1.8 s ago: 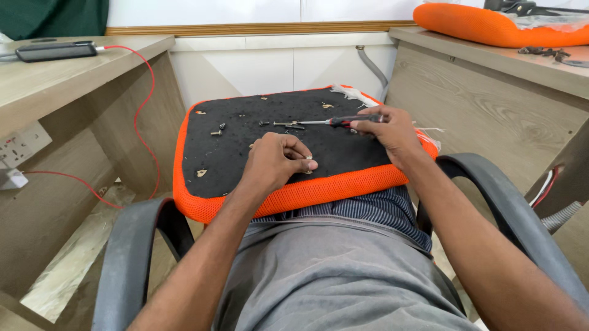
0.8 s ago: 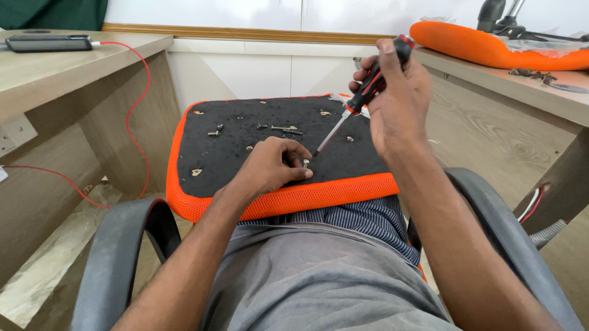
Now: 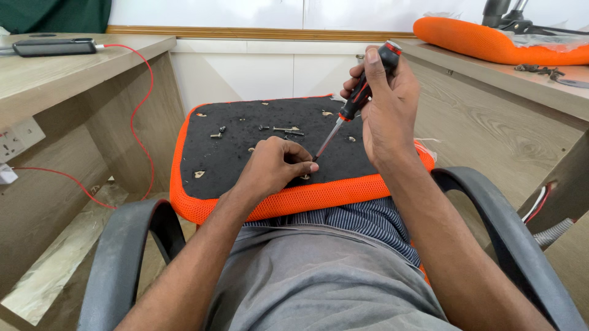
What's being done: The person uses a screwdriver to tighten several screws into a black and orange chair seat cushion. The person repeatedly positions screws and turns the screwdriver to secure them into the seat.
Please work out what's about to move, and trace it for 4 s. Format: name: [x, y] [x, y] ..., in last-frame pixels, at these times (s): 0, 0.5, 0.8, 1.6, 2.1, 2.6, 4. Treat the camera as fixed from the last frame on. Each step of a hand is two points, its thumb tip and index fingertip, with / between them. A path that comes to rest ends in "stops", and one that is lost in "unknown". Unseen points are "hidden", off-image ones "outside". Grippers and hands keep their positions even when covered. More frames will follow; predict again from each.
red and black screwdriver: [351, 108] [353, 104] [348, 107] [345, 108] [326, 97] stops
left hand: [314, 169]/[310, 164] [313, 174]/[307, 165] [313, 173]/[308, 164] [313, 173]/[308, 166] [313, 173]/[306, 165] [317, 143]/[311, 142] [318, 143]/[316, 145]
right hand: [374, 53]/[365, 62] [381, 49]/[369, 55] [373, 56]/[361, 57] [367, 53]/[358, 58] [315, 89]/[320, 81] [316, 99]/[311, 87] [315, 100]/[312, 89]

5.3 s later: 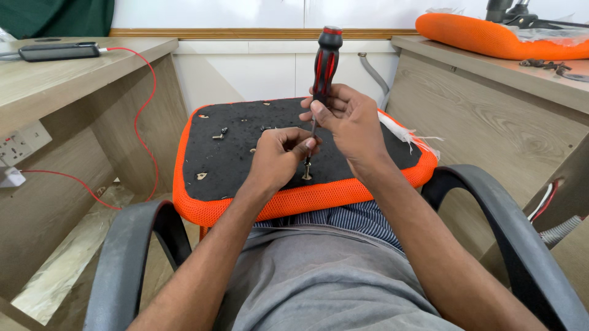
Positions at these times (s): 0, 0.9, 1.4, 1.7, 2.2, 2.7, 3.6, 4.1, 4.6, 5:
right hand: [312, 103]/[310, 93] [312, 94]/[312, 89] [311, 99]/[319, 90] [318, 89]/[312, 80] [313, 92]/[313, 83] [313, 95]/[313, 82] [312, 100]/[314, 86] [314, 100]/[321, 89] [314, 100]/[325, 90] [311, 103]/[319, 92]

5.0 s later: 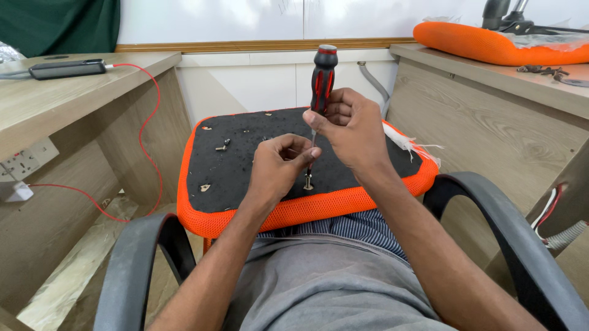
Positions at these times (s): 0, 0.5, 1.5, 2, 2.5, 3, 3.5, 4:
right hand: [309, 115]/[317, 104] [305, 116]/[303, 106] [312, 110]/[301, 97] [305, 114]/[310, 100] [304, 113]/[312, 103] [308, 116]/[318, 105] [323, 111]/[310, 96] [304, 119]/[306, 103]

